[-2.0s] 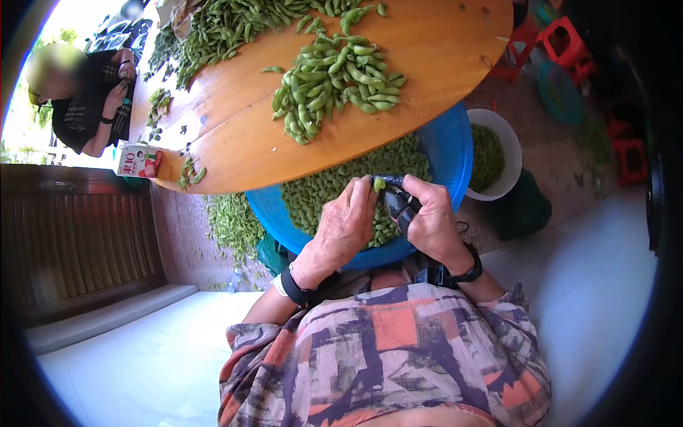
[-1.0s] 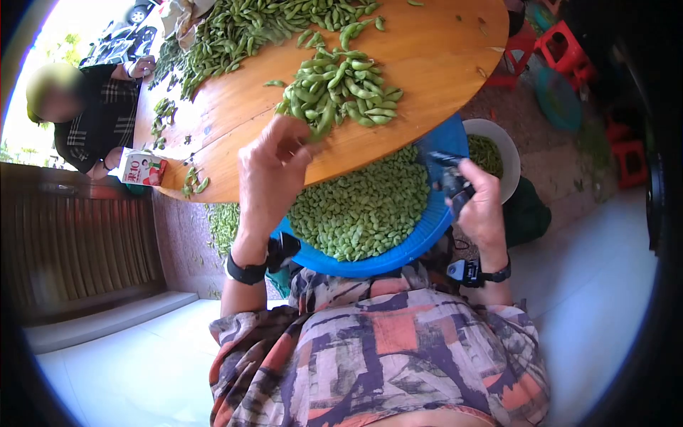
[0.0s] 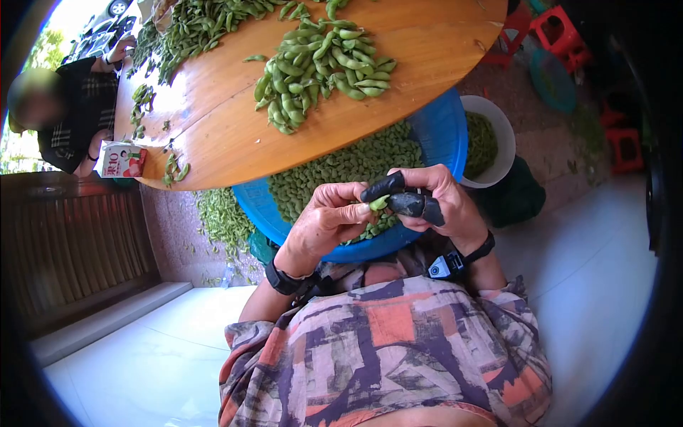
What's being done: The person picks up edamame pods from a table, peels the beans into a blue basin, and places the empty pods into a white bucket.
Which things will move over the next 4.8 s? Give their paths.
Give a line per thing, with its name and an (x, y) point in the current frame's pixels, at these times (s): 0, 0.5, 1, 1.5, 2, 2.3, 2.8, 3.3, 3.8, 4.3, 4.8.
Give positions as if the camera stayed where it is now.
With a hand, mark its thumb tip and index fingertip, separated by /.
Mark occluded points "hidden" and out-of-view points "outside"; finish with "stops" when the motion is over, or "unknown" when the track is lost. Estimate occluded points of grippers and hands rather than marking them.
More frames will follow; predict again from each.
green edamame pod: (379, 203) (369, 185) (379, 172) (375, 158) (379, 164) (377, 174) (369, 166) (441, 123) hidden hidden hidden
left hand: (369, 207)/(375, 206) (371, 191)/(363, 198) (366, 180)/(384, 186) (365, 177)/(365, 175) (362, 176)/(362, 181) (356, 178)/(365, 189) (356, 187)/(362, 171) (350, 188)/(365, 159) (276, 74)/(283, 68) (364, 177)/(361, 175) (371, 188)/(369, 181)
right hand: (399, 201)/(384, 198) (387, 199)/(383, 186) (400, 177)/(392, 165) (392, 186)/(387, 168) (397, 184)/(374, 180) (396, 184)/(377, 193) (388, 199)/(383, 195) (453, 161)/(456, 160) (484, 148)/(477, 125) (387, 182)/(378, 177) (392, 183)/(375, 182)

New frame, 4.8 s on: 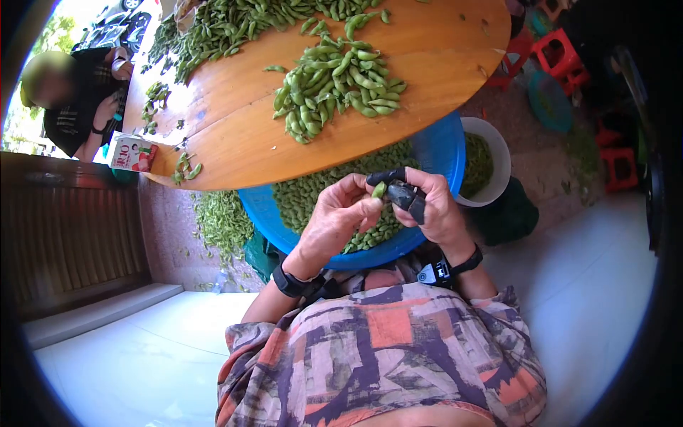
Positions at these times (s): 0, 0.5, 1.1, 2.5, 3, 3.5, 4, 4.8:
green edamame pod: hidden hidden hidden hidden (401, 152) (398, 166) (384, 185) (380, 186)
left hand: (378, 198)/(376, 191) (368, 182)/(373, 201) (378, 192)/(384, 184) (354, 113)/(364, 105) (392, 159)/(393, 155) (389, 169)/(390, 173) (374, 183)/(365, 166) (375, 187)/(381, 174)
right hand: (397, 194)/(382, 193) (391, 198)/(384, 192) (406, 199)/(400, 186) (473, 156)/(470, 139) (417, 163)/(399, 147) (426, 172)/(404, 168) (410, 183)/(399, 198) (391, 194)/(387, 196)

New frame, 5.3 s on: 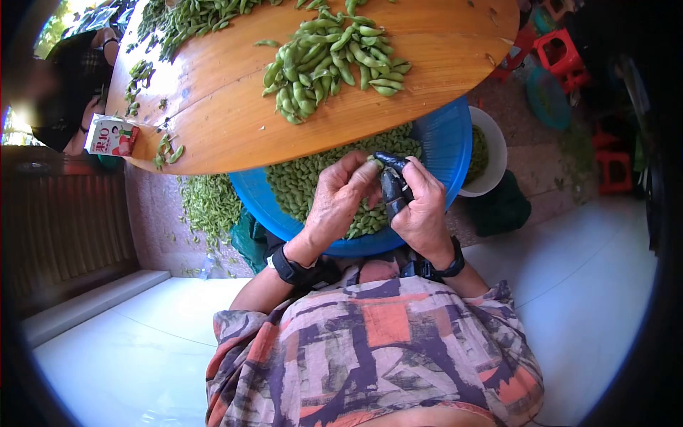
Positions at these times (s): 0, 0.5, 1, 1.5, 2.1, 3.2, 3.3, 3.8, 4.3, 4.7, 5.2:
green edamame pod: (372, 161) (370, 169) (403, 159) (496, 137) hidden hidden hidden hidden hidden hidden hidden
green edamame pod: hidden hidden hidden hidden hidden (390, 178) (385, 177) (379, 166) (379, 169) (448, 154) hidden
short green edamame pod: hidden hidden hidden hidden hidden (379, 91) (379, 91) (379, 91) (379, 91) (379, 91) (385, 131)
left hand: (372, 161)/(382, 167) (370, 170)/(377, 175) (390, 185)/(399, 192) (392, 191)/(397, 184) (378, 90)/(378, 81) (391, 185)/(389, 185) (392, 176)/(389, 180) (374, 167)/(381, 185) (369, 168)/(377, 174) (379, 190)/(390, 178) (384, 97)/(392, 87)
right hand: (391, 184)/(389, 168) (389, 186)/(382, 167) (439, 158)/(413, 158) (510, 152)/(506, 148) (481, 151)/(478, 135) (408, 186)/(401, 191) (402, 186)/(401, 181) (399, 184)/(393, 176) (396, 178)/(394, 169) (459, 173)/(465, 167) (470, 160)/(468, 136)

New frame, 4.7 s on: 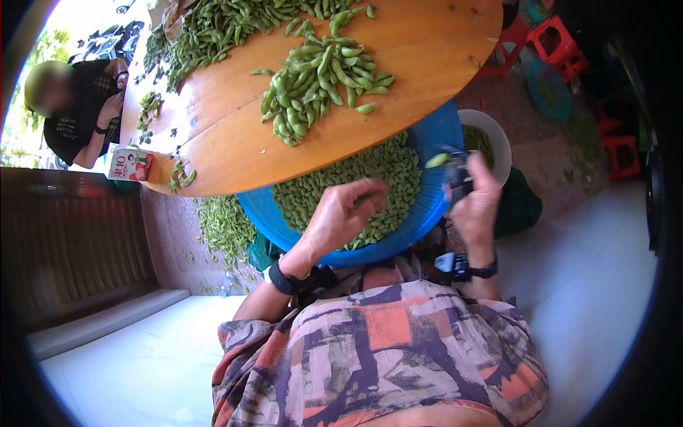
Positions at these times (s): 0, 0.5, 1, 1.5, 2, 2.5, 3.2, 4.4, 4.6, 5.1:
short green edamame pod: (365, 108) (374, 144) (382, 181) (377, 197) hidden hidden hidden hidden hidden hidden
green edamame pod: hidden hidden hidden hidden hidden hidden (379, 152) (381, 189) (379, 189) (375, 186)
left hand: (374, 200)/(385, 188) (367, 114)/(373, 104) (384, 192)/(373, 187) (372, 198)/(374, 176) (367, 202)/(369, 194) (358, 98)/(344, 94) (370, 171)/(365, 167) (371, 190)/(370, 205) (372, 190)/(375, 209) (366, 194)/(369, 198)
right hand: (450, 177)/(455, 170) (459, 164)/(455, 140) (403, 192)/(402, 204) (398, 207)/(386, 188) (412, 191)/(404, 164) (514, 151)/(517, 140) (397, 175)/(381, 170) (401, 194)/(391, 200) (394, 196)/(385, 202) (385, 193)/(381, 193)

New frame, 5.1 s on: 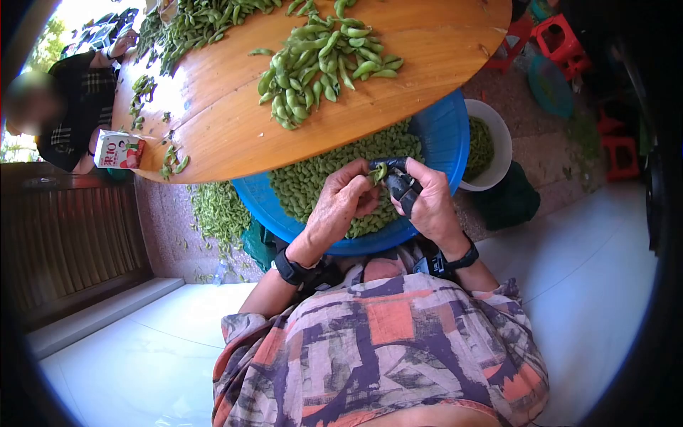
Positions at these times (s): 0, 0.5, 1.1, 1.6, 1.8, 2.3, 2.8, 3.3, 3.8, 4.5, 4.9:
green edamame pod: (380, 173) (390, 176) (374, 186) (375, 171) (373, 166) (370, 189) (373, 177) (372, 186) (376, 191) (373, 187) (380, 177)
left hand: (370, 182)/(373, 186) (367, 177)/(373, 157) (370, 177)/(372, 178) (369, 168)/(369, 168) (365, 167)/(361, 168) (369, 179)/(373, 182) (365, 178)/(372, 183) (367, 177)/(370, 182) (374, 182)/(373, 193) (369, 176)/(372, 184) (373, 175)/(376, 178)
right hand: (391, 181)/(386, 180) (414, 187)/(406, 175) (408, 184)/(396, 170) (389, 186)/(380, 166) (386, 180)/(379, 160) (394, 186)/(382, 175) (396, 182)/(386, 185) (390, 187)/(386, 184) (391, 184)/(380, 156) (391, 189)/(378, 162) (387, 185)/(386, 171)

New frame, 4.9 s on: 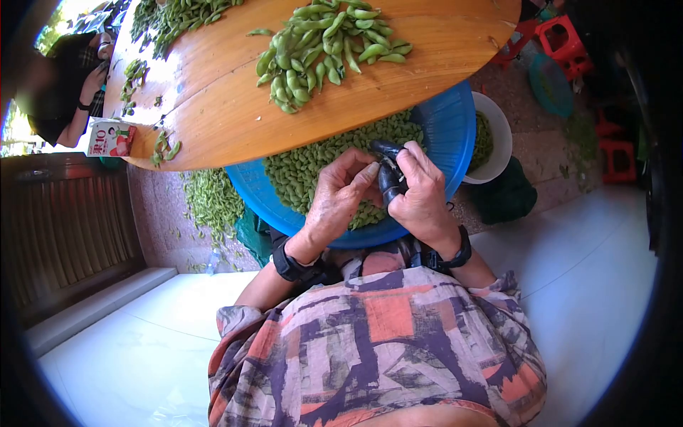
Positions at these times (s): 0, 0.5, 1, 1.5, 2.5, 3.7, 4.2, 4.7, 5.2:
green edamame pod: hidden hidden hidden (344, 75) (399, 159) (482, 149) (403, 159) (374, 145) (371, 141)
left hand: (375, 164)/(378, 167) (369, 169)/(379, 161) (374, 94)/(362, 82) (341, 78)/(341, 68) (383, 175)/(377, 165) (485, 159)/(468, 146) (400, 158)/(407, 152) (369, 147)/(387, 141) (372, 151)/(377, 148)
right hand: (389, 175)/(388, 161) (430, 168)/(401, 141) (533, 153)/(533, 130) (450, 147)/(443, 137) (419, 165)/(401, 171) (488, 169)/(483, 165) (429, 175)/(416, 162) (390, 176)/(387, 150) (394, 173)/(389, 146)

